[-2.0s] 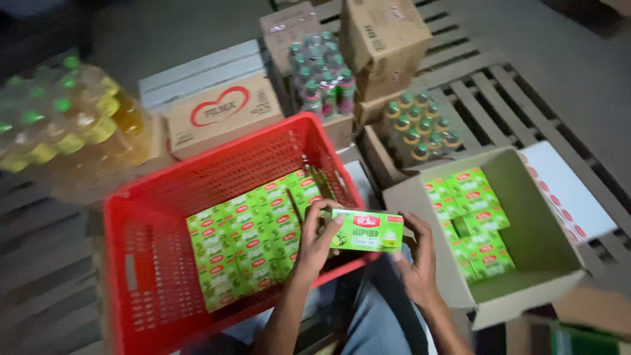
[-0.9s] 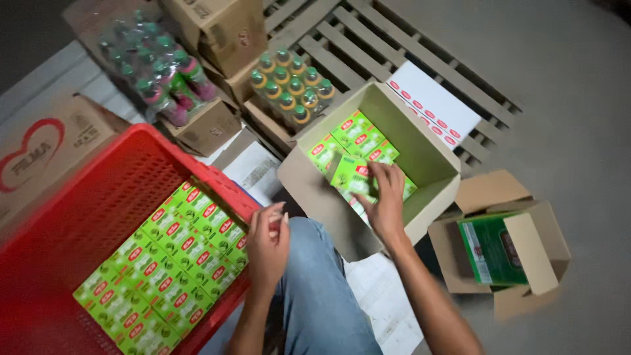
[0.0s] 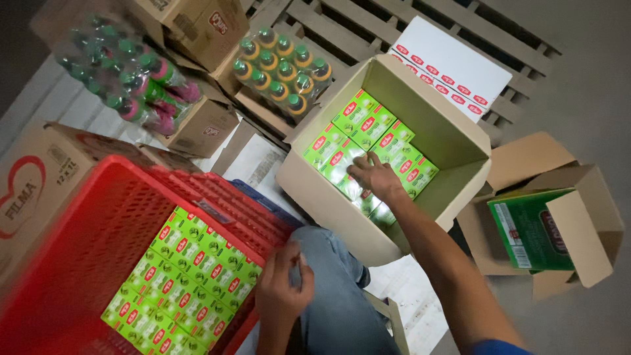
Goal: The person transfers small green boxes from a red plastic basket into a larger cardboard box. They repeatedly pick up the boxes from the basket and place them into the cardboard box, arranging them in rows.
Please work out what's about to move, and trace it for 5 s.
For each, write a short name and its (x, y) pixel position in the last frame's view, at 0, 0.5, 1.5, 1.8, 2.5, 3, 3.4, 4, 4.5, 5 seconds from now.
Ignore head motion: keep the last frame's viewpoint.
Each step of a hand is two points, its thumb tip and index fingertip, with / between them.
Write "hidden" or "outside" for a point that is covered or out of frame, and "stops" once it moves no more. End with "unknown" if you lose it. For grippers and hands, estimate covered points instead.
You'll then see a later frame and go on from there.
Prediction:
left hand: (298, 265)/(299, 251) (302, 271)/(300, 256) (306, 271)/(302, 258) (307, 271)/(303, 259) (307, 273)/(303, 261) (254, 324)/(242, 303) outside (180, 295)/(182, 282) (182, 230)/(183, 234) (183, 223)/(166, 214)
right hand: (358, 186)/(349, 176) (381, 188)/(408, 146) (369, 171)/(397, 162) (368, 171)/(397, 161) (392, 164)/(408, 165) (274, 219)/(273, 199) (216, 316)/(213, 307) (223, 296)/(226, 288) (227, 291)/(229, 288) (233, 287)/(229, 283)

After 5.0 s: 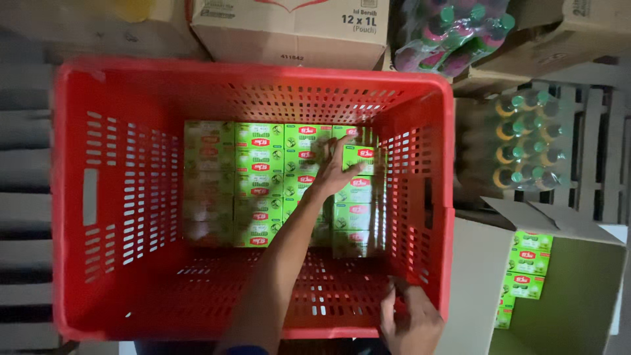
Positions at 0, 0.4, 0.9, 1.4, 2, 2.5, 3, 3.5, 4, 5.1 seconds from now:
small green tea box: (362, 161) (360, 154) (388, 177) (522, 347) outside (513, 334) (519, 312) (507, 305) (500, 300) (519, 308)
left hand: (366, 168)/(355, 139) (357, 154)/(347, 142) (365, 212)/(337, 159) outside/(515, 323) outside/(520, 338) (500, 350)/(507, 323) (474, 328)/(482, 310) (472, 326)/(485, 315) (467, 322)/(478, 311) (452, 345)/(470, 340)
right hand: (396, 294)/(393, 284) (397, 291)/(395, 293) (405, 307)/(405, 294) outside outside (525, 349)/(521, 330) (518, 321)/(517, 301) (512, 334)/(521, 317) (512, 313)/(507, 320) (559, 309)/(557, 301)

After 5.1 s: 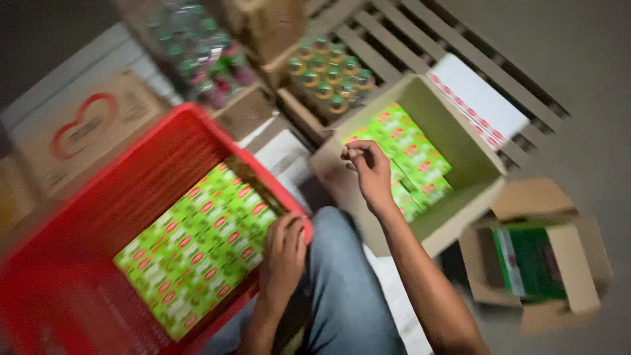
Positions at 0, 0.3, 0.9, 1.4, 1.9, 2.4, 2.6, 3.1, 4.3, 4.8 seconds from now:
small green tea box: (244, 201) (244, 201) (244, 201) (241, 190) (239, 196) (203, 198) (220, 209) (346, 232) (442, 187) (432, 191)
left hand: (302, 234)/(304, 222) (266, 283)/(263, 276) (230, 248)/(228, 234) (244, 203)/(230, 184) (241, 216)/(227, 192) (208, 228)/(181, 200) (221, 243)/(190, 205) (334, 262)/(333, 222) (340, 231)/(329, 197) (332, 224)/(326, 202)
right hand: (352, 155)/(350, 152) (267, 219)/(260, 219) (255, 245)/(261, 239) (257, 236)/(261, 234) (262, 230)/(269, 234) (264, 230)/(271, 230) (262, 238)/(268, 209) (357, 260)/(345, 216) (436, 187)/(430, 181) (439, 195)/(423, 176)

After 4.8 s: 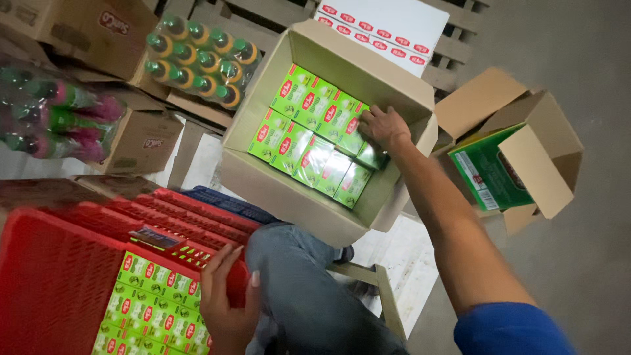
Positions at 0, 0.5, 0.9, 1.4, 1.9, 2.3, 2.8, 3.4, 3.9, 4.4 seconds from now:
small green tea box: (376, 144) (381, 141) (387, 137) (386, 133) (385, 134) (383, 133) (377, 143) stops
left hand: (255, 277)/(239, 252) (256, 272)/(245, 253) (266, 267)/(256, 243) (255, 276)/(250, 257) (256, 272)/(251, 253) (237, 288)/(241, 275) outside/(183, 354) (205, 339)/(197, 323) (205, 281)/(180, 261) (215, 269)/(184, 253)
right hand: (383, 146)/(359, 131) (381, 143)/(372, 134) (373, 156)/(378, 134) (349, 157)/(377, 136) (368, 150)/(371, 138) (358, 168)/(372, 133) (158, 330)/(148, 316) (206, 281)/(204, 272) (192, 284)/(194, 280) (189, 282)/(194, 276)

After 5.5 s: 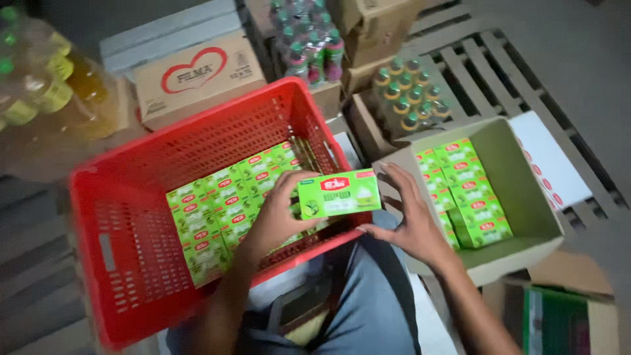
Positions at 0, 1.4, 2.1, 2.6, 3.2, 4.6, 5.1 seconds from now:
small green tea box: (339, 194) (443, 232) (434, 233) (439, 230) (436, 231) hidden hidden
left hand: (324, 223)/(318, 177) (380, 233)/(384, 205) (373, 230)/(381, 206) (375, 229)/(381, 205) (375, 229)/(382, 206) (314, 245)/(308, 215) (312, 245)/(309, 215)
right hand: (363, 233)/(386, 168) (439, 227)/(435, 221) (443, 239)/(441, 228) (445, 241)/(424, 208) (446, 234)/(428, 208) (443, 222)/(446, 223) (448, 222)/(446, 211)

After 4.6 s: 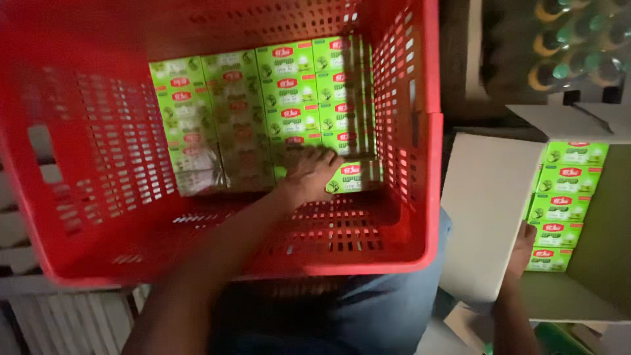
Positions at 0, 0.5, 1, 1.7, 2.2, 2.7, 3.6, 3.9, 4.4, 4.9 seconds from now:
small green tea box: (347, 177) (347, 178) (352, 165) (496, 312) (510, 334) (599, 278) (494, 259) (485, 260) (493, 258) (481, 258)
left hand: (336, 203)/(340, 162) (332, 202)/(342, 162) (333, 196)/(336, 152) (433, 331)/(465, 284) (464, 352)/(515, 317) (434, 289)/(479, 266) (437, 277)/(462, 253) (437, 275)/(464, 255) stops
right hand: (503, 227)/(506, 228) (505, 222)/(511, 208) (500, 222)/(508, 222) (557, 341)/(624, 305) (503, 354)/(536, 323) (566, 311)/outside (486, 260)/(501, 244) (486, 253)/(483, 252) (469, 256)/(476, 247) (477, 261)/(525, 243)

